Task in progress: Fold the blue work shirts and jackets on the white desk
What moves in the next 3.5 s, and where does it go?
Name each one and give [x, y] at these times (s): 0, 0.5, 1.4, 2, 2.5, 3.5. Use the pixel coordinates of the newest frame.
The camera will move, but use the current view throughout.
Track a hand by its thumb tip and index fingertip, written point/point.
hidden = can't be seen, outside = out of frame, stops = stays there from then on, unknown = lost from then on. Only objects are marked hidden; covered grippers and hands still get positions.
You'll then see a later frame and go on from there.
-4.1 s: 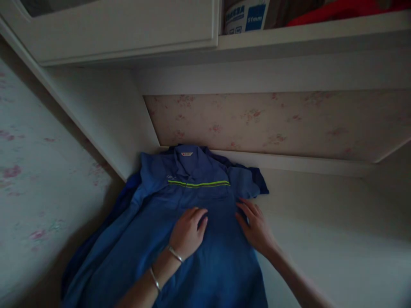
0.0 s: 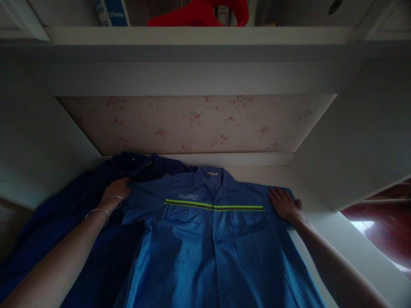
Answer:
light blue NJPC work shirt: [217, 248] [215, 245] [218, 259] [215, 259] [215, 260] [218, 261]
left hand: [128, 187]/[131, 181] [172, 192]/[171, 184] [134, 206]/[129, 199] [133, 205]/[129, 204] [134, 195]/[130, 194] [187, 215]/[189, 203]
right hand: [271, 195]/[271, 188] [259, 195]/[258, 188] [311, 215]/[307, 216] [307, 217]/[305, 214] [307, 217]/[305, 213] [281, 200]/[285, 196]

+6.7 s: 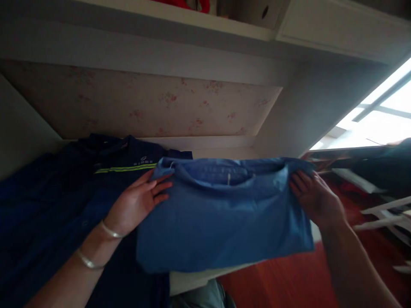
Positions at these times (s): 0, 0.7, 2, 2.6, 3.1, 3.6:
navy short-sleeved work shirt with thin reflective stripe: [77, 210] [77, 210] [78, 228] [30, 267] [176, 237] [161, 230]
light blue NJPC work shirt: [228, 214] [230, 185] [255, 169] stops
left hand: [157, 188]/[160, 172] [208, 171]/[204, 163] [149, 262]/[149, 267] [205, 278]/[206, 281] [173, 210]/[175, 203] [81, 193]/[82, 195]
right hand: [297, 174]/[302, 166] [243, 166]/[245, 162] unknown

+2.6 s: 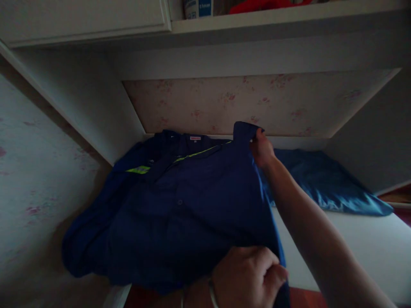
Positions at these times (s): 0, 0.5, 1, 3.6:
navy short-sleeved work shirt with thin reflective stripe: [186, 210] [241, 225] [224, 219] [228, 201]
left hand: [285, 274]/[280, 277] [234, 202]/[234, 196] [161, 172]/[160, 174] [156, 175]/[155, 175]
right hand: [259, 130]/[248, 130] [286, 182]/[291, 175] [249, 206]/[246, 198] [290, 163]/[293, 162]

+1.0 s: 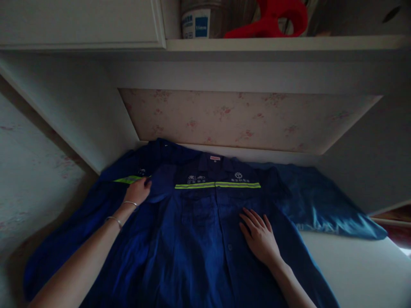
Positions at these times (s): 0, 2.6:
navy short-sleeved work shirt with thin reflective stripe: [215, 240] [220, 218]
right hand: [243, 225]/[240, 215] [285, 179]/[287, 178]

